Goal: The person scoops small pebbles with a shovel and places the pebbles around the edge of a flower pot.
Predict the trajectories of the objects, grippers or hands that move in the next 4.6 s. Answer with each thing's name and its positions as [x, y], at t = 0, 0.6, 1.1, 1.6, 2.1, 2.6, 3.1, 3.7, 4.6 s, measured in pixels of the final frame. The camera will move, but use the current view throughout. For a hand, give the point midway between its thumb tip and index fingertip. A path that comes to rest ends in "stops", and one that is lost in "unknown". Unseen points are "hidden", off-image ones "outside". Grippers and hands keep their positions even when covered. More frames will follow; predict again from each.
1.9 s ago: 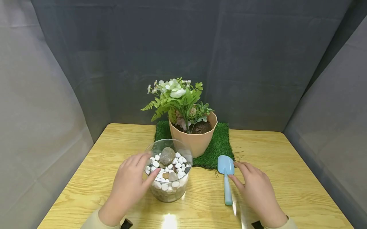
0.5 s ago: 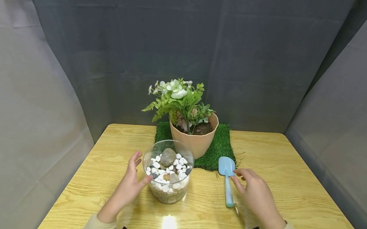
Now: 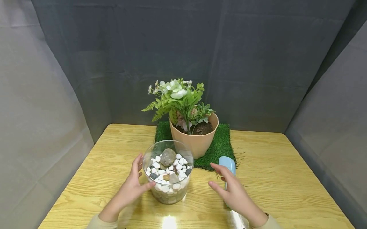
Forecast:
right hand: [213, 171] [201, 167] [195, 166] [191, 164] stops

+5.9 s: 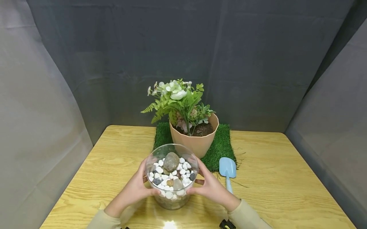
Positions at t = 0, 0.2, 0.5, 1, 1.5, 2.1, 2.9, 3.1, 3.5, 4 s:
clear glass bowl of pebbles: [172, 176] [173, 177] [177, 179] [183, 180] [187, 181] stops
left hand: [163, 170] [165, 171] [168, 171] [173, 172] [178, 172] [179, 170] [179, 171] [179, 171] stops
right hand: [195, 169] [196, 170] [199, 171] [205, 174] [210, 175] [211, 176] [212, 176] [212, 175] [216, 176] [223, 181]

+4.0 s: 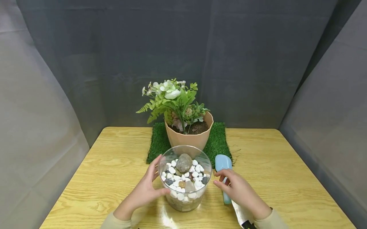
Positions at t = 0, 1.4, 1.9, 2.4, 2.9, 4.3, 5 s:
light blue toy shovel: [224, 175] [224, 175] [225, 175] [228, 171] [232, 167] [239, 151] [215, 160]
right hand: [218, 177] [228, 189] [233, 188] [239, 180] [245, 169] [270, 155] [233, 158]

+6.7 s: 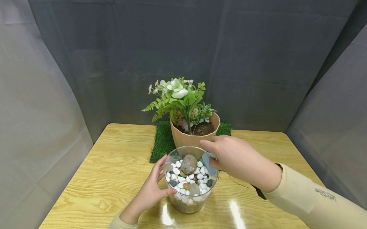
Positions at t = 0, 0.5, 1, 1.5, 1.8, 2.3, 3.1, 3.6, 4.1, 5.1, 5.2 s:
light blue toy shovel: [208, 159] [209, 159] [212, 158] [213, 158] [214, 157] [214, 159] [215, 162] [213, 163] [213, 163] [209, 166] [209, 166]
right hand: [216, 155] [213, 150] [214, 144] [221, 142] [224, 143] [229, 142] [234, 146] [230, 148] [233, 147] [232, 152] [232, 152]

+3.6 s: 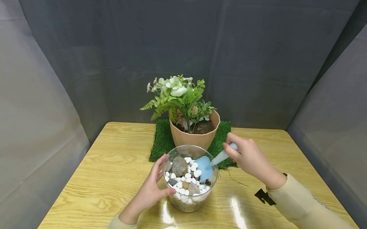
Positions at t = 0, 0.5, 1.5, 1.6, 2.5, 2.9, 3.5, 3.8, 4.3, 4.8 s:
light blue toy shovel: [213, 163] [213, 163] [209, 166] [209, 166] [207, 168] [207, 167] [212, 161] [218, 153] [222, 142] [226, 131]
scoopful of small white and grey pebbles: [194, 169] [192, 170] [187, 170] [188, 170] [184, 172] [182, 168] [186, 160] [191, 151] [196, 139] [203, 126]
right hand: [230, 147] [233, 146] [232, 152] [232, 152] [232, 155] [233, 155] [240, 150] [247, 143] [252, 134] [254, 126]

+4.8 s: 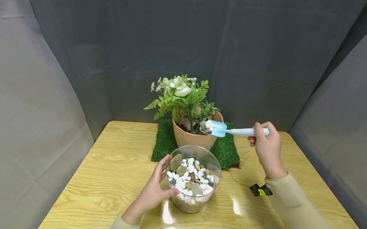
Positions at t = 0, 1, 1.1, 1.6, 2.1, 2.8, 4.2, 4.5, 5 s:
light blue toy shovel: [230, 132] [229, 126] [229, 125] [227, 124] [222, 125] [227, 126] [223, 161] [217, 161] [214, 168]
scoopful of small white and grey pebbles: [207, 127] [208, 124] [208, 124] [205, 126] [197, 131] stops
right hand: [258, 127] [254, 120] [253, 119] [248, 118] [239, 124] [253, 134] [234, 149] [222, 147] [217, 150]

